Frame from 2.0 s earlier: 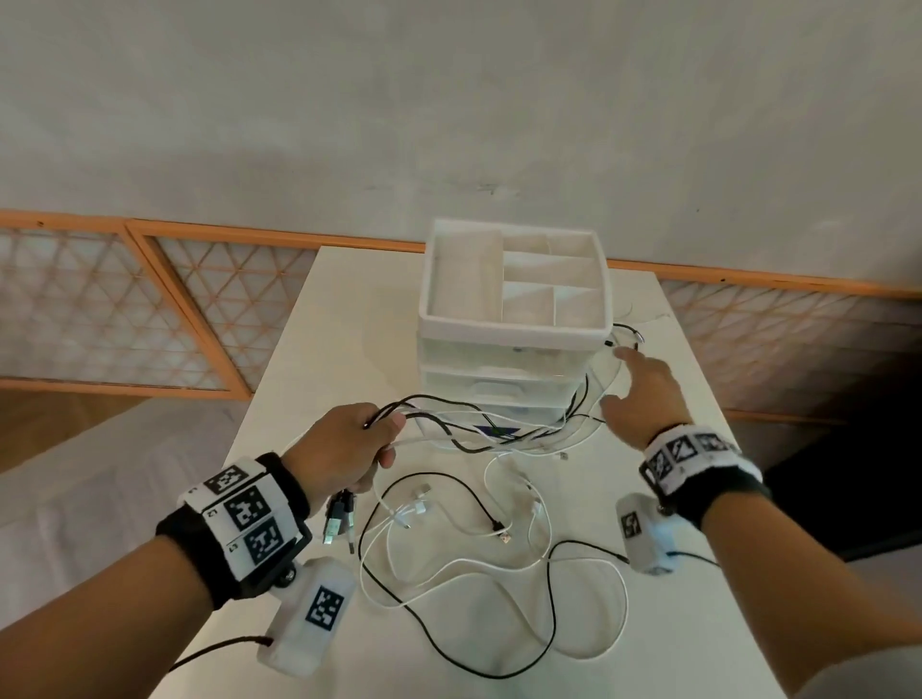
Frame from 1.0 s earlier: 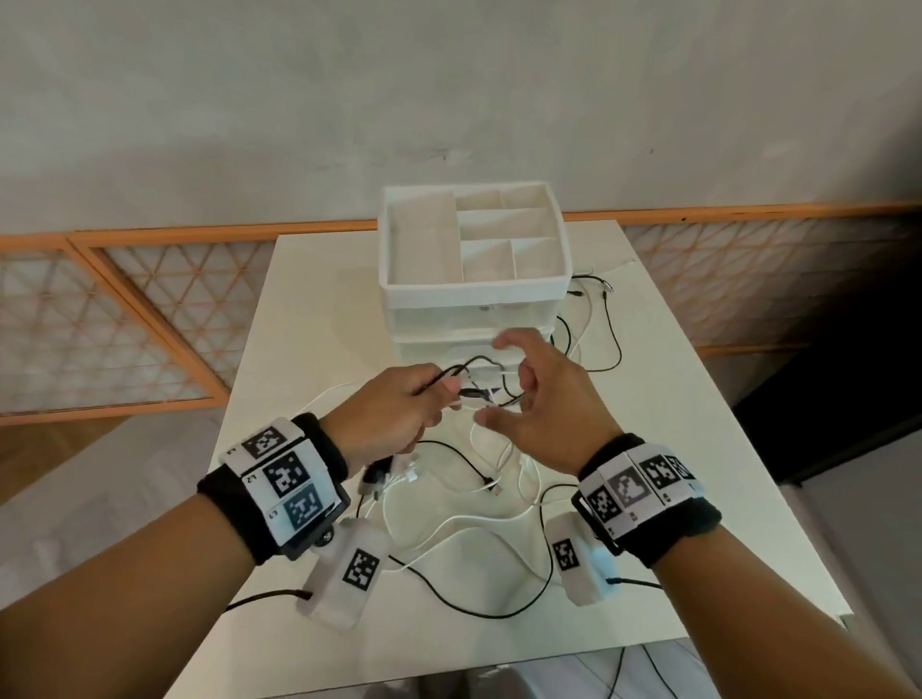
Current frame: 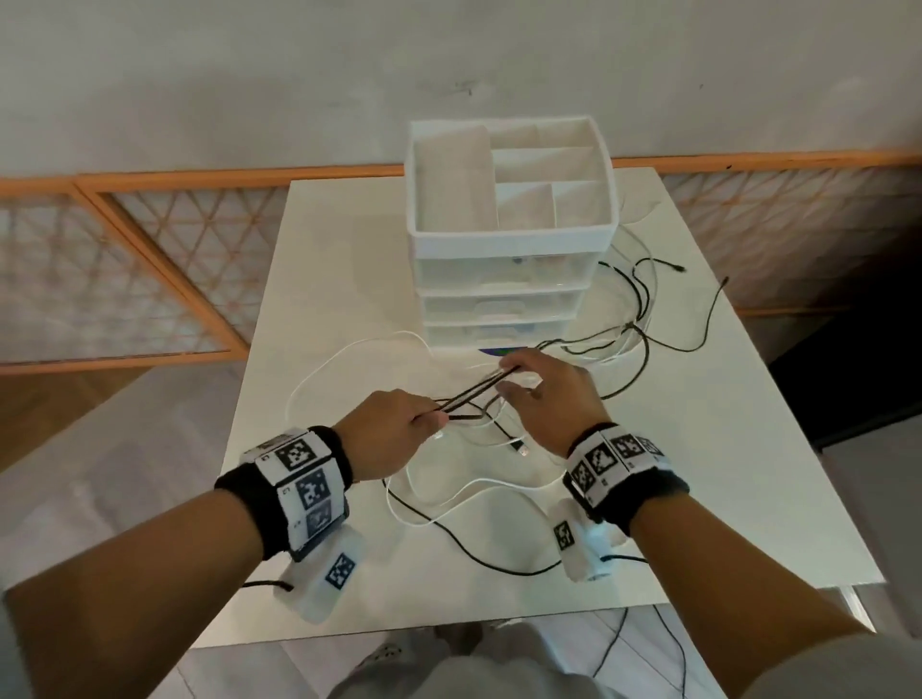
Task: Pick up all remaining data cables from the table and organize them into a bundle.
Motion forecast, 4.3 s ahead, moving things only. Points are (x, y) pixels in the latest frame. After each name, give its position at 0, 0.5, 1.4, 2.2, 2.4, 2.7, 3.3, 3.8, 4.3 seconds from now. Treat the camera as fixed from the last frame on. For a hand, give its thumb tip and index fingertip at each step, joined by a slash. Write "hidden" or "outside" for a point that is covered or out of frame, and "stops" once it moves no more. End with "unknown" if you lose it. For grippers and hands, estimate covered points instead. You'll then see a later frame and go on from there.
bundle of black and white cables: (490, 382) (500, 358) (475, 287) (500, 361) (498, 362) (488, 337) (501, 293) (510, 348) (494, 314)
white data cable: (497, 486) (551, 472) (620, 466) (623, 226) (654, 254) (646, 198) hidden hidden hidden
left hand: (439, 411)/(423, 442) (421, 387)/(416, 417) (411, 268)/(393, 296) (432, 333)/(428, 368) (400, 350)/(393, 381) (386, 309)/(390, 338) (478, 258)/(464, 322) (422, 381)/(434, 388) (446, 343)/(455, 367)
right hand: (499, 386)/(502, 362) (392, 500)/(401, 504) (608, 388)/(618, 402) (668, 143)/(629, 146) (686, 180)/(658, 195) (726, 159)/(694, 158) (489, 338)/(488, 248) (577, 375)/(586, 306) (473, 360)/(467, 372)

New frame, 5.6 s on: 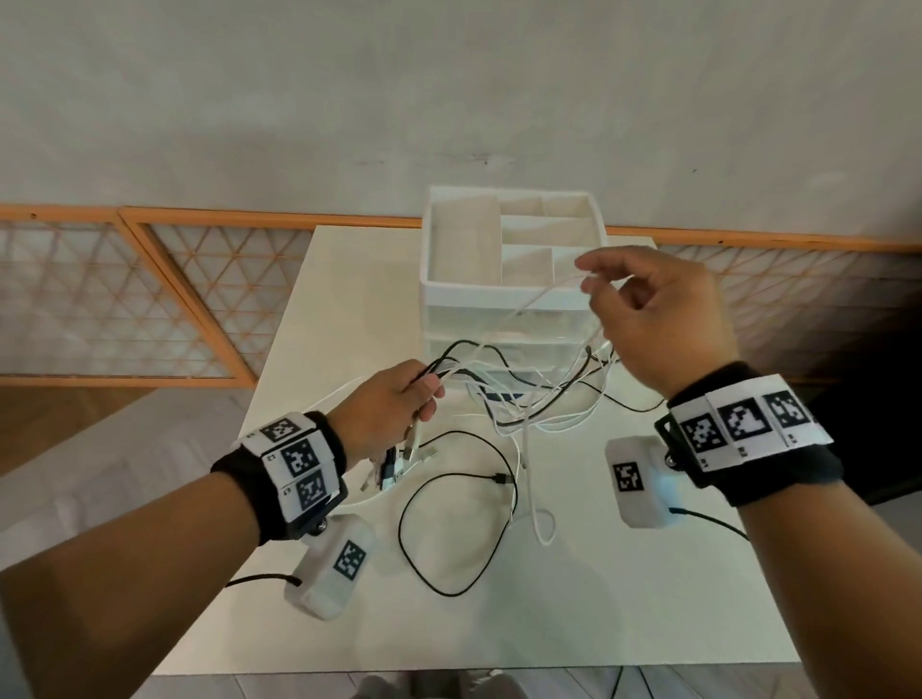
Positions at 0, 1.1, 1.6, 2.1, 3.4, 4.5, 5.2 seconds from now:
bundle of black and white cables: (497, 386) (471, 357) (510, 395) (491, 398) (453, 386) (490, 417) (501, 419)
black data cable: (439, 591) (439, 591) (439, 591) (439, 591) (439, 591) (439, 591) (578, 482)
white data cable: (555, 295) (560, 321) (632, 257) (623, 254) hidden hidden hidden
left hand: (434, 376)/(438, 397) (428, 370)/(434, 362) (451, 422)/(457, 402) (398, 414)/(393, 414) (436, 442)/(459, 411) (420, 428)/(412, 466) (390, 450)/(377, 456)
right hand: (589, 280)/(574, 264) (568, 258)/(541, 254) (702, 172)/(673, 173) (642, 204)/(650, 217) (476, 384)/(466, 360) (556, 408)/(554, 377) (485, 523)/(490, 519)

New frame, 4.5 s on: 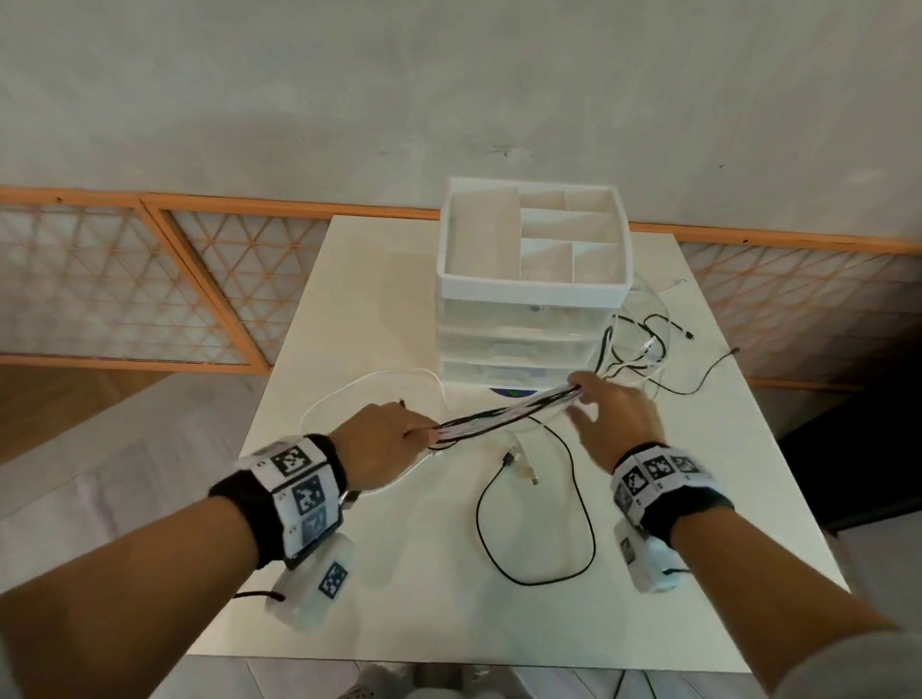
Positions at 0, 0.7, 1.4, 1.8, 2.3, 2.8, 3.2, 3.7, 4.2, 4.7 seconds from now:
bundle of black and white cables: (504, 414) (514, 416) (516, 424) (520, 434) (521, 403) (525, 381) (505, 376) (503, 377) (519, 373) (516, 366)
black data cable: (555, 579) (590, 481) (580, 476) (580, 477) (519, 518) (506, 431) (498, 394) (596, 332) (593, 271) (604, 336)
left hand: (433, 422)/(425, 460) (402, 443)/(389, 448) (410, 480)/(393, 468) (422, 497)/(403, 485) (460, 416)/(444, 418) (499, 387)/(490, 408) (502, 361)/(482, 397) (439, 318)/(389, 347) (414, 307)/(364, 341) (398, 285)/(359, 332)
right hand: (571, 407)/(570, 375) (495, 520)/(500, 516) (486, 501)/(472, 505) (482, 494)/(469, 501) (486, 465)/(472, 476) (484, 441)/(476, 441) (478, 410)/(496, 391) (630, 372)/(643, 395) (683, 222)/(686, 229) (684, 356)/(674, 372)

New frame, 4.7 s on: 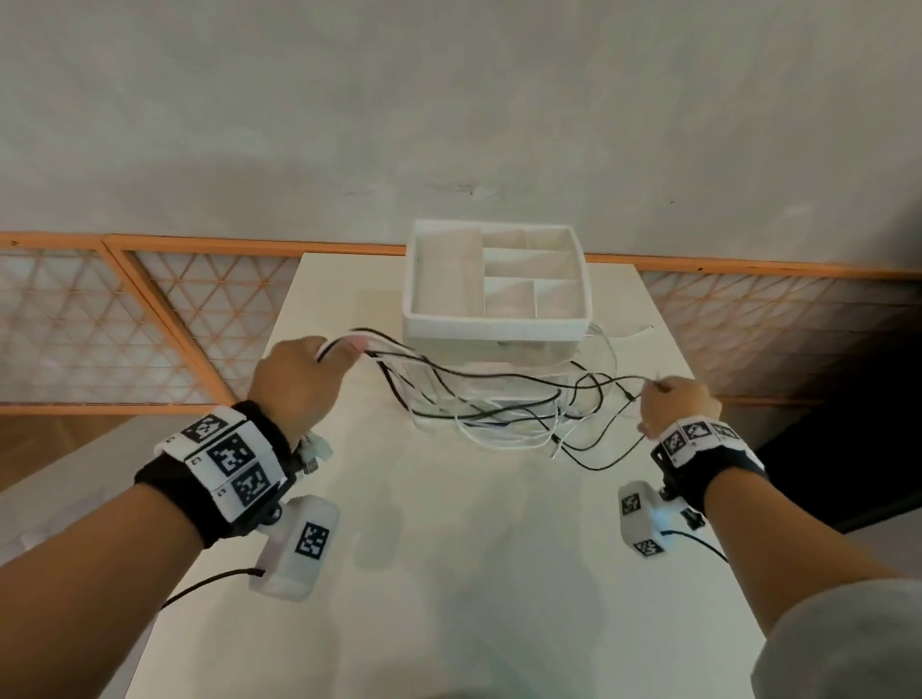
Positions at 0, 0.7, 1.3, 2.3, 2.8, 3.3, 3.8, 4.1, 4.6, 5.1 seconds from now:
bundle of black and white cables: (483, 404) (485, 426) (497, 444) (429, 465) (427, 449) (429, 454) (426, 455) (419, 457) (412, 463) (428, 466)
left hand: (362, 328)/(324, 376) (386, 346)/(381, 401) (412, 454)/(409, 483) (397, 435)/(401, 441) (394, 369)/(449, 447) (415, 406)/(408, 434) (393, 420)/(413, 446) (385, 425)/(404, 444) (392, 420)/(411, 443) (400, 428)/(415, 448)
right hand: (646, 385)/(638, 400) (589, 417)/(573, 375) (560, 441)/(561, 417) (420, 489)/(420, 472) (405, 464)/(403, 456) (402, 465)/(411, 450) (412, 452)/(431, 452) (415, 458)/(419, 460) (407, 454)/(416, 455) (403, 469)/(402, 456)

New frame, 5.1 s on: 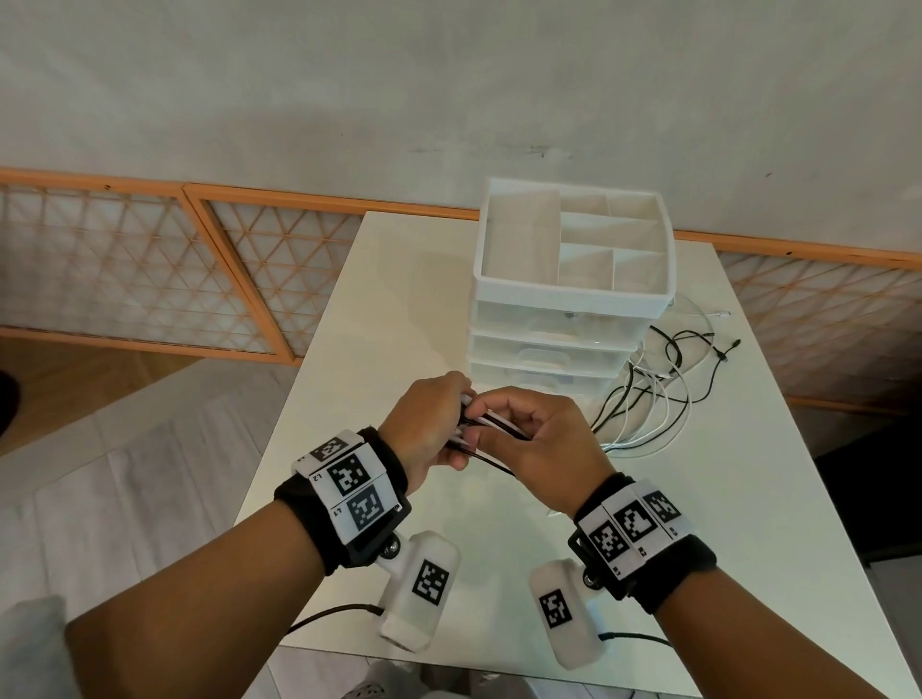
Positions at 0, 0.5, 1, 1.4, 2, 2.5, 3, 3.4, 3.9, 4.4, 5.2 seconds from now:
bundle of black and white cables: (493, 429) (493, 429) (498, 447) (521, 433) (524, 357) (537, 329) (576, 387) (522, 341) (557, 384) (518, 353) (545, 422)
left hand: (466, 390)/(480, 411) (477, 389)/(480, 416) (475, 365)/(471, 370) (546, 386)/(502, 439) (456, 250)/(429, 301) (380, 234)/(385, 284) (442, 293)/(410, 343) (364, 190)/(352, 246) (406, 249)/(382, 309) (448, 196)/(401, 262) (454, 319)/(427, 368)
right hand: (468, 430)/(469, 417) (471, 426)/(486, 396) (489, 453)/(521, 471) (491, 443)/(497, 433) (580, 437)/(584, 423) (690, 345)/(682, 338) (773, 278)/(757, 272) (656, 431)/(657, 439) (764, 335)/(777, 311) (613, 389)/(626, 384) (809, 279)/(815, 259)

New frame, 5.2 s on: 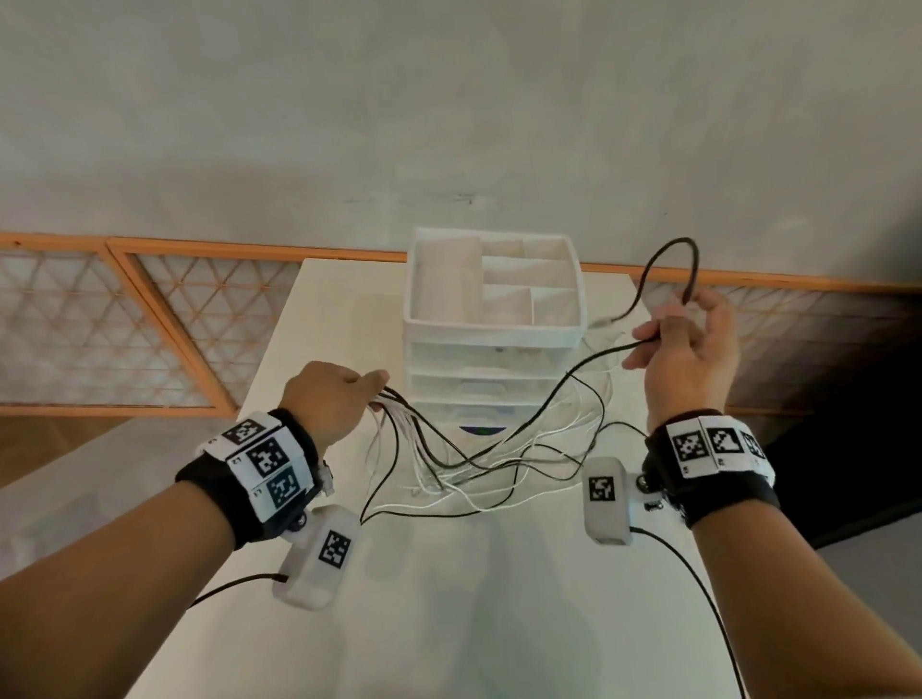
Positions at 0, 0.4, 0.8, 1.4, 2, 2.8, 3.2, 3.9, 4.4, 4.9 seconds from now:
bundle of black and white cables: (475, 454) (457, 398) (423, 393) (440, 383) (447, 368) (437, 377) (476, 439) (450, 428) (437, 418) (432, 381)
left hand: (384, 362)/(361, 411) (353, 272)/(318, 326) (407, 338)/(371, 388) (387, 312)/(365, 365) (356, 311)/(345, 362) (294, 224)/(300, 267) (331, 336)/(324, 388) (345, 294)/(361, 332) (315, 279)/(340, 310) (415, 301)/(398, 348)
right hand: (683, 308)/(683, 292) (565, 417)/(589, 376) (415, 400)/(428, 391) (457, 419)/(456, 421) (491, 402)/(514, 416) (558, 479)/(562, 484) (653, 298)/(628, 281) (663, 298)/(625, 318) (645, 303)/(635, 310) (446, 360)/(451, 336)

